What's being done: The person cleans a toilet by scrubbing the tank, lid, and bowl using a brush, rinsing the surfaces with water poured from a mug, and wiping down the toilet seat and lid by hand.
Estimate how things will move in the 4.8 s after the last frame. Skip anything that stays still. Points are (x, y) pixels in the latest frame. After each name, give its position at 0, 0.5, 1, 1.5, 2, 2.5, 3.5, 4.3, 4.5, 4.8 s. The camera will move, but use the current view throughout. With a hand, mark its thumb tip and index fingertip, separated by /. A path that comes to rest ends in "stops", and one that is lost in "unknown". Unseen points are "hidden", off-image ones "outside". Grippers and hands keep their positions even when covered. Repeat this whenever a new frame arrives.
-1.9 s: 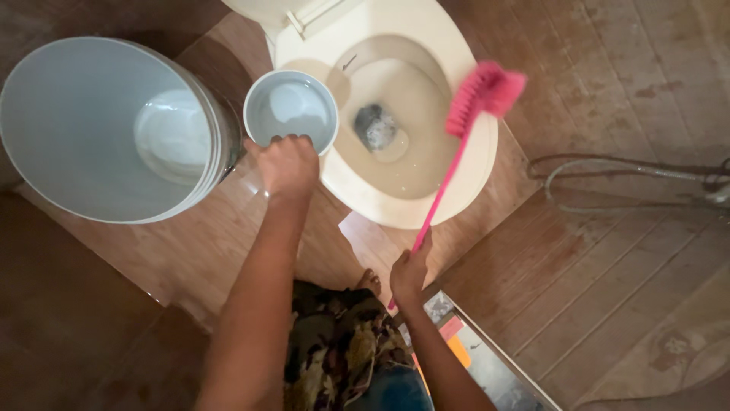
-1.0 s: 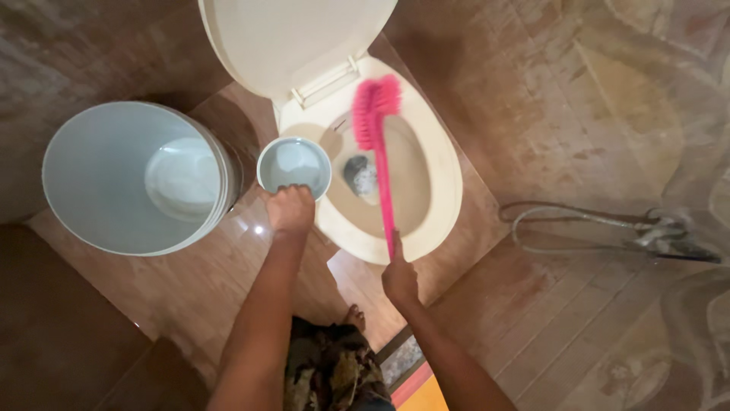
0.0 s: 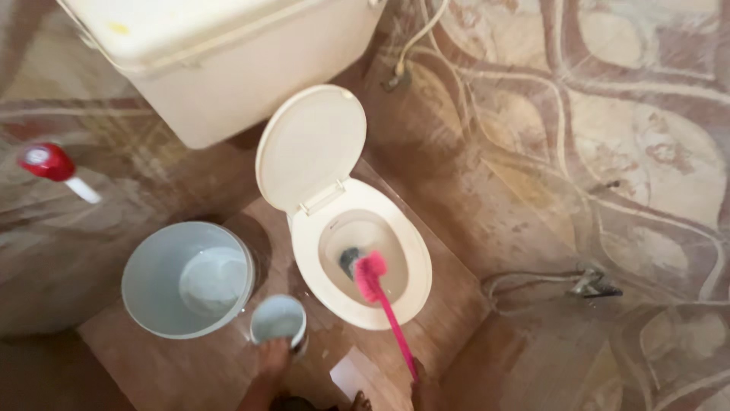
pink toilet brush: (386, 306) (359, 290) (412, 299) (438, 303) (456, 299) (432, 288) (296, 255) (286, 246) (290, 249) (290, 238)
dark labelled mug with white inside: (278, 323) (309, 318) (285, 331) (376, 355) (384, 273) (396, 323) (279, 289) (267, 280) (270, 282) (271, 269)
red tap knob: (46, 161) (46, 161) (46, 161) (46, 161) (46, 161) (46, 161) (46, 161) (97, 159) (57, 154) (57, 154)
left hand: (293, 342)/(294, 335) (318, 311)/(312, 298) (283, 350)/(281, 340) (397, 333)/(377, 322) (395, 298)/(382, 293) (382, 351)/(384, 348) (157, 195)/(112, 160) (137, 138)/(164, 155) (178, 218)/(193, 227) (233, 323)/(218, 315)
right hand: (414, 371)/(416, 336) (390, 358)/(388, 326) (437, 372)/(433, 339) (457, 378)/(456, 346) (471, 371)/(472, 344) (436, 323)/(436, 329) (302, 296)/(308, 297) (290, 286)/(295, 289) (289, 287)/(294, 290) (291, 271)/(296, 274)

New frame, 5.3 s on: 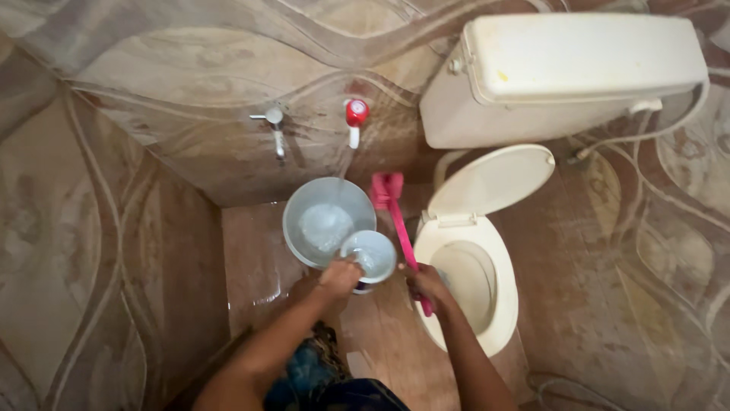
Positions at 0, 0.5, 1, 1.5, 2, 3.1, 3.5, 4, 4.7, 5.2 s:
pink toilet brush: (401, 234) (444, 302) (482, 311) (497, 335) outside (532, 366) (500, 332) (507, 294) (521, 228) (401, 187)
dark labelled mug with white inside: (367, 259) (356, 264) (452, 208) (400, 297) (566, 383) (402, 272) (394, 277) (407, 284) (449, 282) (437, 290)
left hand: (343, 288)/(354, 281) (372, 257)/(372, 248) (451, 236)/(445, 221) (426, 279)/(413, 266) (563, 331)/(560, 323) (413, 279)/(404, 273) (408, 285)/(402, 278) (415, 290)/(409, 288) (448, 302)/(444, 296) (439, 307)/(439, 300)
right hand: (401, 267)/(405, 274) (447, 371)/(457, 349) (453, 369)/(465, 353) (457, 376)/(466, 364) outside/(514, 400) (481, 387)/(491, 373) (458, 357)/(464, 347) (462, 334)/(465, 325) (494, 239)/(490, 238) (524, 224)/(496, 225)

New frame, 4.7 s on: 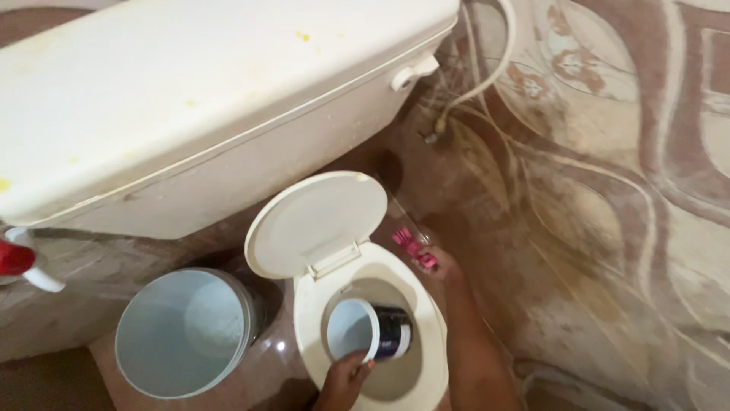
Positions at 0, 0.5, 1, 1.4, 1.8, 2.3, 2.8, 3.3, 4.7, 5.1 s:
pink toilet brush: (415, 249) (254, 248) stops
dark labelled mug with white inside: (368, 332) (360, 345) (355, 314) (358, 352) (357, 349) (292, 342) (252, 350) (257, 344) (253, 301) (266, 296)
red tap knob: (11, 258) (11, 258) (11, 258) (11, 258) (11, 258) (11, 258) (11, 258) (54, 219) (69, 240) (68, 240)
left hand: (370, 363)/(369, 351) (367, 367)/(368, 357) (366, 334)/(366, 328) (364, 375)/(367, 362) (338, 382)/(346, 368) (247, 355)/(242, 323) (149, 266)/(102, 234) (115, 210)/(116, 193) (121, 214)/(102, 216) (146, 249)/(100, 235)
right hand: (417, 246)/(414, 246) (440, 219)/(415, 227) (389, 331)/(394, 312) (373, 397)/(385, 345) (362, 382)/(372, 368) (303, 374)/(317, 359) (265, 372)/(277, 357) (270, 363)/(278, 347) (262, 314)/(265, 298) (273, 308)/(278, 296)

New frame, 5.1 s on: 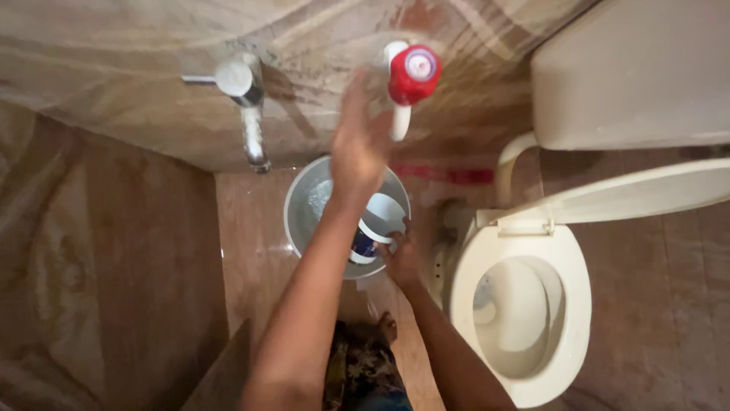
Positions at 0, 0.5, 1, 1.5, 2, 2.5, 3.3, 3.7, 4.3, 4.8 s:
dark labelled mug with white inside: (375, 227) (364, 217) (343, 256) (380, 222) (389, 278) outside outside outside outside outside
large white bucket: (347, 218) (349, 227) (370, 258) (374, 243) (335, 224) stops
left hand: (383, 124)/(361, 76) (387, 288)/(384, 280) (389, 342)/(396, 321) (383, 324)/(395, 300) (367, 304)/(362, 286) (569, 220)/(572, 219) outside (630, 199)/(662, 178) outside (427, 238)/(447, 220)
right hand: (376, 243)/(388, 235) (364, 230)/(371, 221) (360, 247)/(350, 253) (374, 230)/(381, 227) (398, 328)/(409, 320) outside outside outside outside outside

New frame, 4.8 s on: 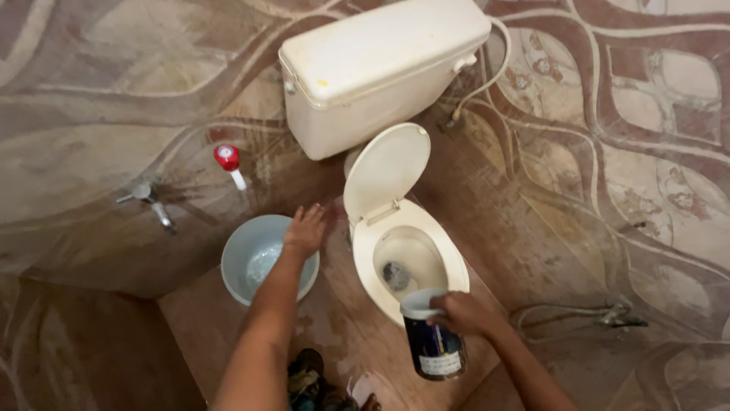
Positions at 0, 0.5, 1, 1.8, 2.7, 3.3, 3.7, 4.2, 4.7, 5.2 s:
dark labelled mug with white inside: (433, 335) (448, 266) (439, 346) (486, 391) (504, 370) (502, 388) (528, 329) (480, 304) (461, 316) (497, 316)
cream toilet seat: (411, 264) (411, 264) (411, 264) (411, 264) (411, 264) (411, 264) (411, 264) (411, 264) (411, 253) (419, 247)
left hand: (320, 228)/(326, 213) (395, 183)/(404, 160) (388, 274)/(392, 262) (432, 315)/(429, 302) (439, 304)/(439, 295) (423, 298)/(426, 291) (476, 286)/(475, 277) (401, 310)/(395, 303) (410, 324)/(410, 310) (413, 313)/(414, 287)
right hand: (430, 323)/(429, 311) (463, 298)/(472, 288) (432, 332)/(435, 322) (472, 372)/(472, 362) (501, 340)/(504, 336) (521, 362)/(514, 360) (534, 313)/(519, 305) (496, 314)/(487, 308) (489, 334)/(480, 329) (534, 346)/(521, 331)

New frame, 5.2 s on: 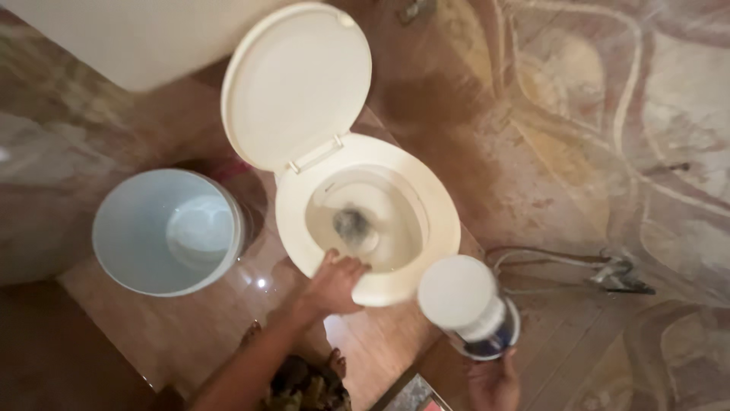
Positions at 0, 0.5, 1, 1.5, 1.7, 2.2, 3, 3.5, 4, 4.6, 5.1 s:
dark labelled mug with white inside: (469, 306) (405, 226) (398, 223) (378, 304) (390, 306) (406, 277) (230, 229) (254, 252) (263, 260) (263, 214) (237, 260)
large white bucket: (169, 232) (169, 232) (169, 232) (169, 232) (169, 232) (169, 232) (169, 232) (169, 232) (231, 233) (241, 241) (199, 225)
cream toilet seat: (367, 219) (309, 133) stops
left hand: (359, 307)/(362, 271) (371, 62)/outside outside outside outside (310, 210)/(301, 200) (215, 277)/(214, 264) (208, 264)/(190, 258) (236, 263)/(223, 269) (234, 257)/(215, 263) (221, 268)/(212, 266)
right hand: (511, 350)/(497, 325) (452, 262)/(448, 248) (429, 260)/(421, 252) (423, 309)/(421, 308) (424, 310)/(422, 310) (435, 300)/(430, 294) (239, 242)/(240, 236) (262, 233)/(266, 226) (284, 255)/(285, 257) (270, 232)/(272, 226) (257, 297)/(249, 289)

